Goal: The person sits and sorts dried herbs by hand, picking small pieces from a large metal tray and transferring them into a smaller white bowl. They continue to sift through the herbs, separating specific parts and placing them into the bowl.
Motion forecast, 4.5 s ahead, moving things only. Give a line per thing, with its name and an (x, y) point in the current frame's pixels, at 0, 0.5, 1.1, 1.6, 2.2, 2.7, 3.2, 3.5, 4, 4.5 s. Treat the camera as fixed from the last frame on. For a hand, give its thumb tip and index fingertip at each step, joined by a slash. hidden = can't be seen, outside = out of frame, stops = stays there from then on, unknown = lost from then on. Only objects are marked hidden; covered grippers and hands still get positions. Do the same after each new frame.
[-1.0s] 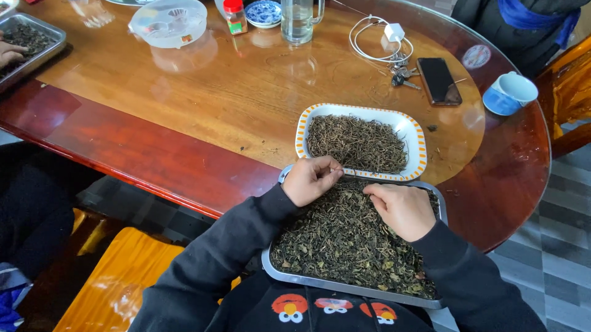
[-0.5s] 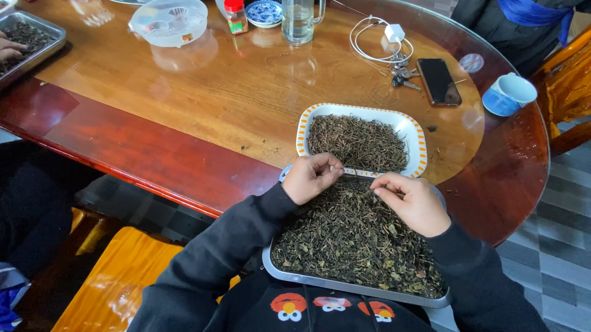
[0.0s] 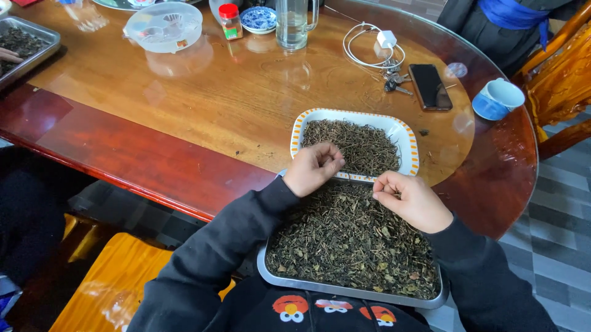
small dried herb stem: (374, 195) (369, 184) (368, 184) (369, 187) stops

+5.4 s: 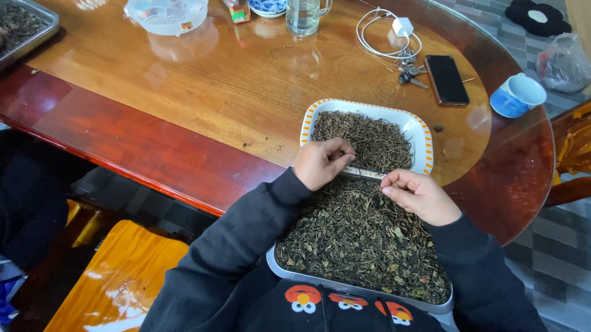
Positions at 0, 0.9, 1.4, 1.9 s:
small dried herb stem: (381, 188) (382, 185) (370, 137) hidden
left hand: (350, 157)/(350, 155) (343, 150)/(345, 150) stops
right hand: (387, 190)/(384, 191) (387, 186)/(382, 187) (372, 136)/(373, 134) (388, 141)/(376, 143)

